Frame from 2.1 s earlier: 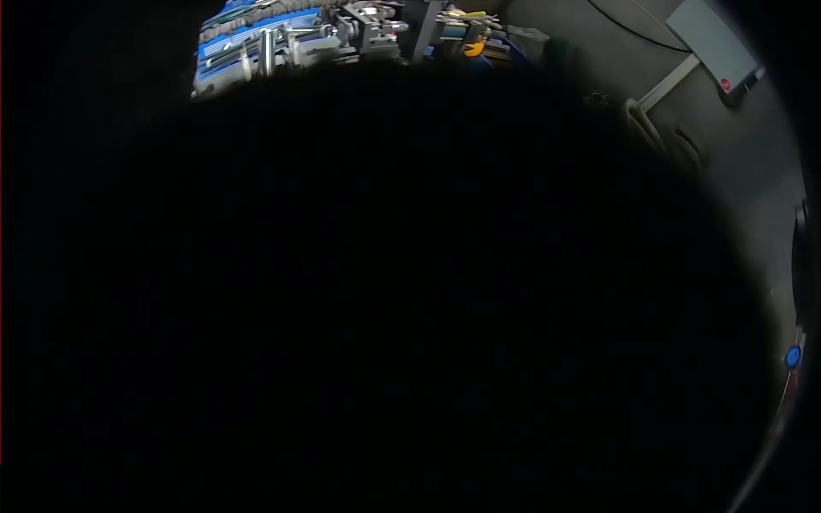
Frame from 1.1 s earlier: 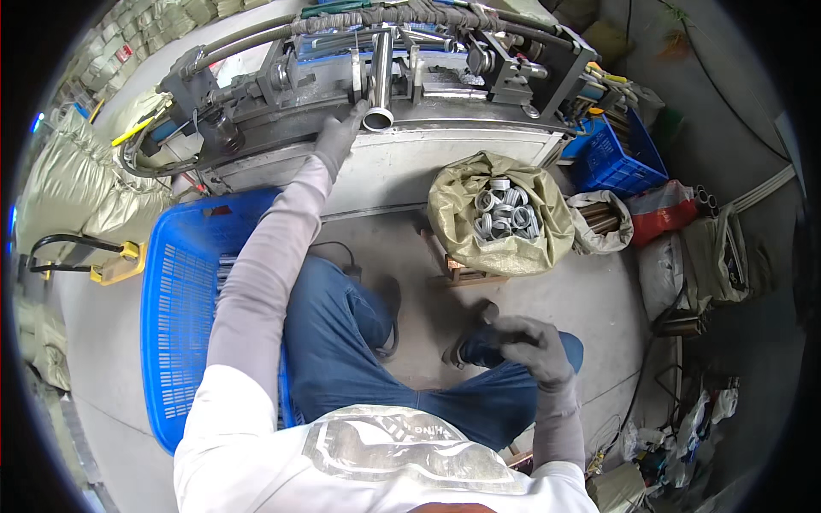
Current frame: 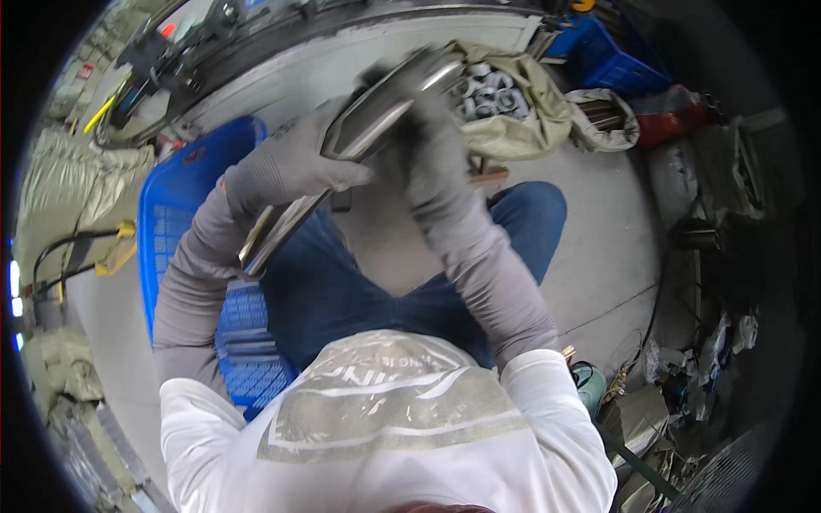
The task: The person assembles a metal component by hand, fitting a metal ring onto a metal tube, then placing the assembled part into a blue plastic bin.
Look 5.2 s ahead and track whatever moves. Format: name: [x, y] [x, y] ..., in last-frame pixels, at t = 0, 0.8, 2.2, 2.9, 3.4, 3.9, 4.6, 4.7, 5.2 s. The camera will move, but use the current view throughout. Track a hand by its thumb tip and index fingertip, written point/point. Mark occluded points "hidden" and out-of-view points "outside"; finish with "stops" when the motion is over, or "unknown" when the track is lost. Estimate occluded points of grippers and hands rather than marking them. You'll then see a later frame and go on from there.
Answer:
shiny metal tube: [340, 151] [251, 165] [204, 136] [208, 132] [208, 92] outside outside outside outside
gray metal ring: hidden hidden [293, 105] [289, 114] [354, 80] outside outside stops
left hand: [361, 175]/[360, 127] [263, 174]/[264, 136] [236, 141]/[233, 116] [245, 154]/[240, 129] [247, 103]/[253, 70] outside outside outside [184, 249]/[179, 243]
right hand: [396, 97]/[395, 69] [494, 106]/[493, 84] [289, 105]/[283, 78] [293, 93]/[284, 103] [348, 76]/[343, 52] [379, 75]/[378, 69] [363, 86]/[356, 81] [374, 82]/[368, 77] [352, 91]/[349, 88]

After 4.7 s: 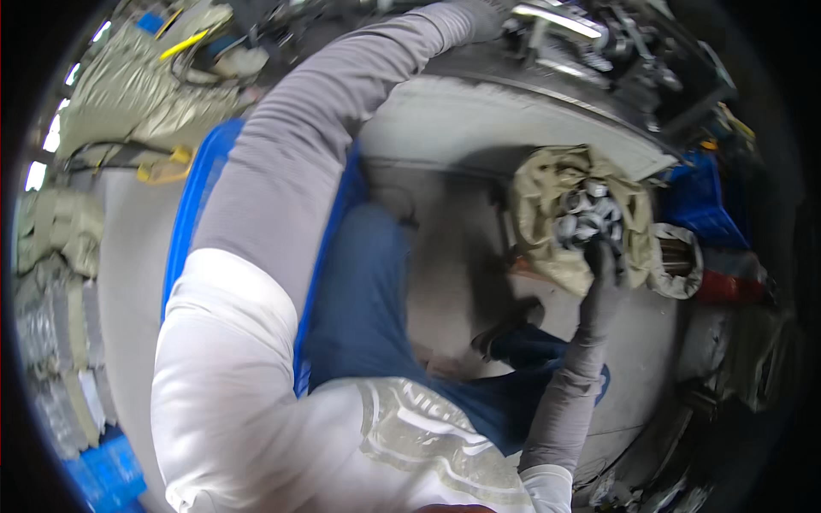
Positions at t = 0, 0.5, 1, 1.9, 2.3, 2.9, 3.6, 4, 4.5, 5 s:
gray and yellow cloth: hidden [299, 229] [316, 227] [298, 144] [383, 141] [448, 162] [434, 146] [371, 207] [365, 284] [364, 284]
left hand: [492, 21]/outside [276, 250]/[269, 238] [345, 242]/[347, 232] [230, 150]/[246, 150] [328, 87]/[342, 74] [455, 107]/[460, 93] [355, 85]/[365, 76] [265, 265]/[272, 253] [283, 360]/[294, 334] [362, 320]/[379, 290]
right hand: [601, 247]/[594, 232] [578, 242]/[570, 228] [551, 250]/[545, 244] [380, 184]/[400, 119] [427, 112]/[418, 89] [447, 154]/[497, 102] [511, 157]/[514, 148] [447, 272]/[436, 255] [409, 366]/[394, 355] [391, 380]/[380, 365]

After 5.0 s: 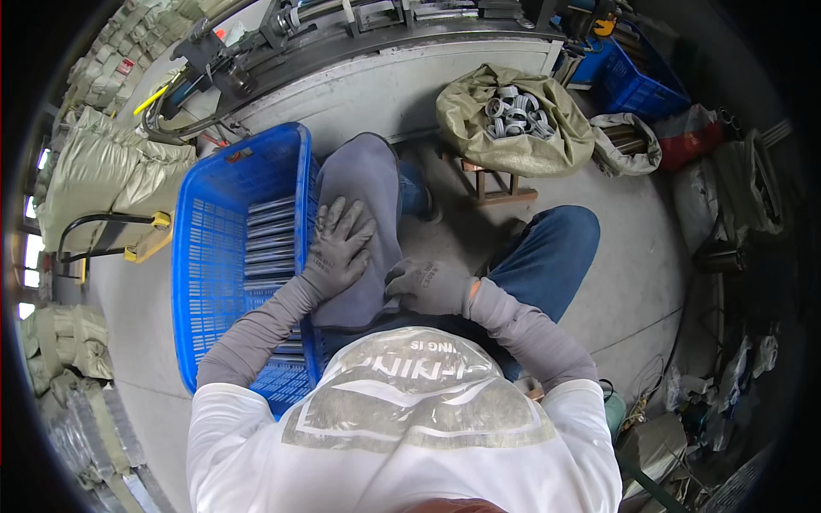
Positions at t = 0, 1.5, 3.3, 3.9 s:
gray and yellow cloth: [357, 231] [360, 256] stops
gray metal ring: hidden [536, 118] [530, 106] [484, 136]
left hand: [362, 254]/[369, 222] [347, 177]/[341, 157] [267, 293]/[257, 289] [323, 338]/[321, 332]
right hand: [404, 299]/[390, 290] [532, 113]/[542, 108] [525, 118]/[524, 97] [492, 118]/[479, 120]

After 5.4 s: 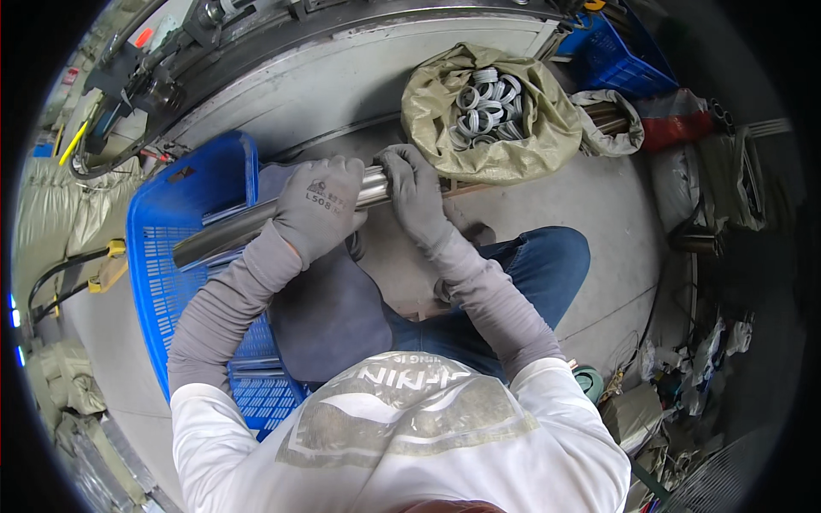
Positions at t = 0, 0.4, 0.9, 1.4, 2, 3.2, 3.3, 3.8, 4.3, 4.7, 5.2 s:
shiny metal tube: [289, 215] [295, 143] [304, 208] [318, 202] [328, 202] [316, 189] [307, 130] outside hidden hidden hidden
gray metal ring: [387, 182] [450, 148] [204, 259] [204, 262] [210, 258] [193, 252] [174, 203] [219, 2] hidden hidden hidden
gray metal ring: hidden hidden hidden [451, 141] [456, 158] [432, 135] [438, 68] outside hidden hidden hidden
gray metal ring: hidden hidden hidden hidden hidden [487, 122] [495, 113] [495, 135] [514, 117] [518, 109] [533, 108]
small wooden stool: [416, 309] [416, 309] [416, 309] [416, 309] [416, 309] [416, 309] [416, 309] [416, 309] [416, 309] [416, 314] [440, 289]
left hand: [360, 208]/[349, 180] [277, 173]/[274, 144] [328, 202]/[320, 161] [343, 198]/[332, 167] [358, 208]/[352, 173] [306, 216]/[303, 159] [297, 153]/[298, 97] outside [450, 249]/[439, 242] [422, 349]/[422, 353] [462, 295]/[451, 304]
right hand: [391, 155]/[378, 160] [440, 123]/[427, 129] [463, 100]/[469, 84] [450, 162]/[446, 109] [466, 130]/[436, 126] [478, 123]/[492, 104] [489, 117]/[494, 97] [491, 142]/[492, 115] [510, 125]/[508, 104] [513, 127]/[509, 101] [529, 116]/[525, 94]

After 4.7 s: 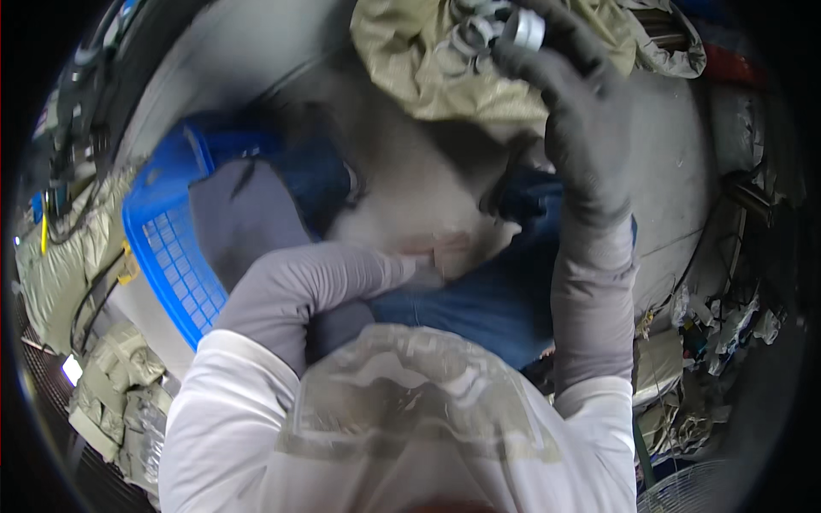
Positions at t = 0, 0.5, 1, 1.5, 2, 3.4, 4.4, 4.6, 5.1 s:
shiny metal tube: hidden hidden [276, 339] [291, 325] [251, 272] [250, 207] [249, 207] [252, 208] [175, 142]
gray metal ring: [526, 31] [556, 26] [498, 51] [480, 68] [431, 67] [385, 141] [385, 135] [382, 132] [423, 65]
left hand: [439, 288]/[441, 289] [474, 248]/[464, 252] [187, 227]/[193, 218] [330, 306]/[325, 300] [246, 240]/[239, 242] [342, 174]/[317, 145] [342, 174]/[321, 138] [344, 170]/[320, 132] [190, 148]/[155, 139]
right hand: [519, 62]/[509, 18] [549, 40]/[541, 4] [502, 60]/[480, 42] [464, 86]/[457, 63] [410, 68]/[407, 21] [376, 115]/[356, 103] [383, 107]/[361, 99] [369, 105]/[354, 93] [385, 59]/[402, 33]

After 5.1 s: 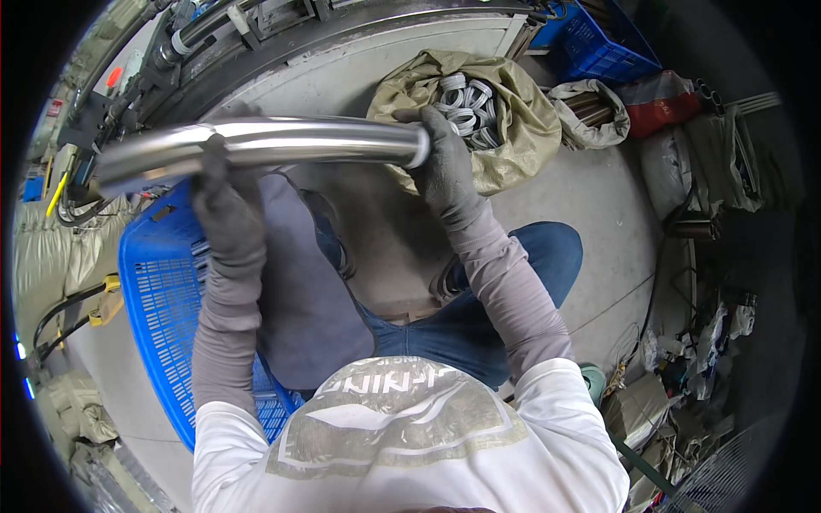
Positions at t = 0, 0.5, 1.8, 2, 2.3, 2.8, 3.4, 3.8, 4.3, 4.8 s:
shiny metal tube: [263, 141] [274, 213] [294, 212] [287, 213] [287, 219] [292, 154] outside outside outside hidden
gray metal ring: [419, 146] [183, 289] [189, 271] [181, 288] [183, 287] [172, 219] [191, 21] hidden hidden hidden
gray metal ring: hidden [503, 132] [405, 168] [388, 156] [394, 167] [423, 109] outside outside hidden hidden
gray metal ring: hidden hidden hidden hidden [498, 133] [483, 131] [496, 139] [488, 145] [488, 140] [430, 154]
left hand: [249, 163]/[233, 139] [296, 217]/[287, 178] [328, 224]/[319, 179] [297, 228]/[288, 183] [300, 238]/[290, 189] [294, 179]/[294, 123] outside outside [253, 328]/[251, 325] [269, 311]/[266, 301]
right hand: [397, 138]/[406, 123] [495, 133]/[499, 131] [389, 147]/[382, 136] [443, 111]/[447, 99] [488, 138]/[499, 135] [472, 138]/[470, 124] [491, 141]/[490, 133] [487, 146]/[480, 123] [474, 155]/[473, 131] [432, 141]/[421, 131]

